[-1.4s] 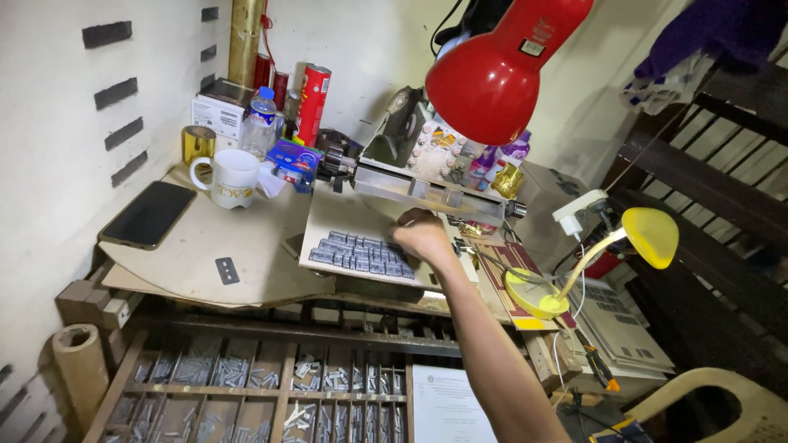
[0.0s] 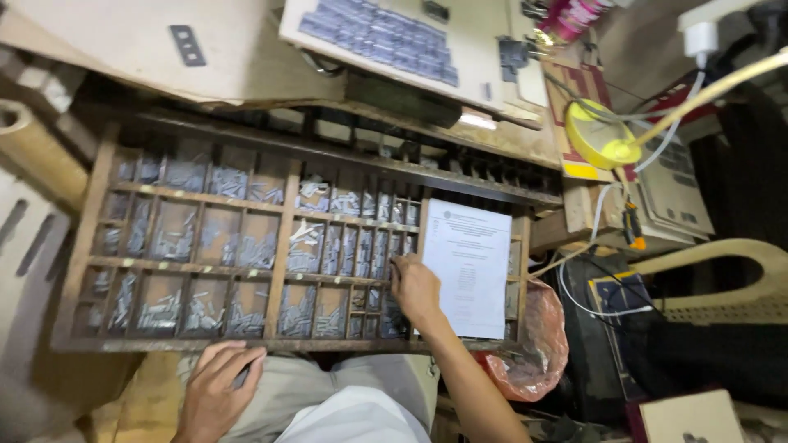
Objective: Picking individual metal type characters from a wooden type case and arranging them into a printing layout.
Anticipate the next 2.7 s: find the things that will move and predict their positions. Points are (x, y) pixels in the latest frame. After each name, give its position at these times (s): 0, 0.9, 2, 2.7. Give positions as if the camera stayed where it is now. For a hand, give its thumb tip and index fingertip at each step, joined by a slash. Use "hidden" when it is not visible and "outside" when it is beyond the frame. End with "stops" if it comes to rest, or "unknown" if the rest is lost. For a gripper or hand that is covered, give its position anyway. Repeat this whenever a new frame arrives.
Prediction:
small metal type piece: hidden (390, 301) hidden (189, 300)
left hand: (261, 359)/(263, 351) (359, 333)/(358, 310) (219, 344)/(224, 315) (196, 309)/(182, 290)
right hand: (398, 269)/(394, 264) (394, 303)/(390, 303) (151, 171)/(154, 169) (236, 243)/(235, 246)

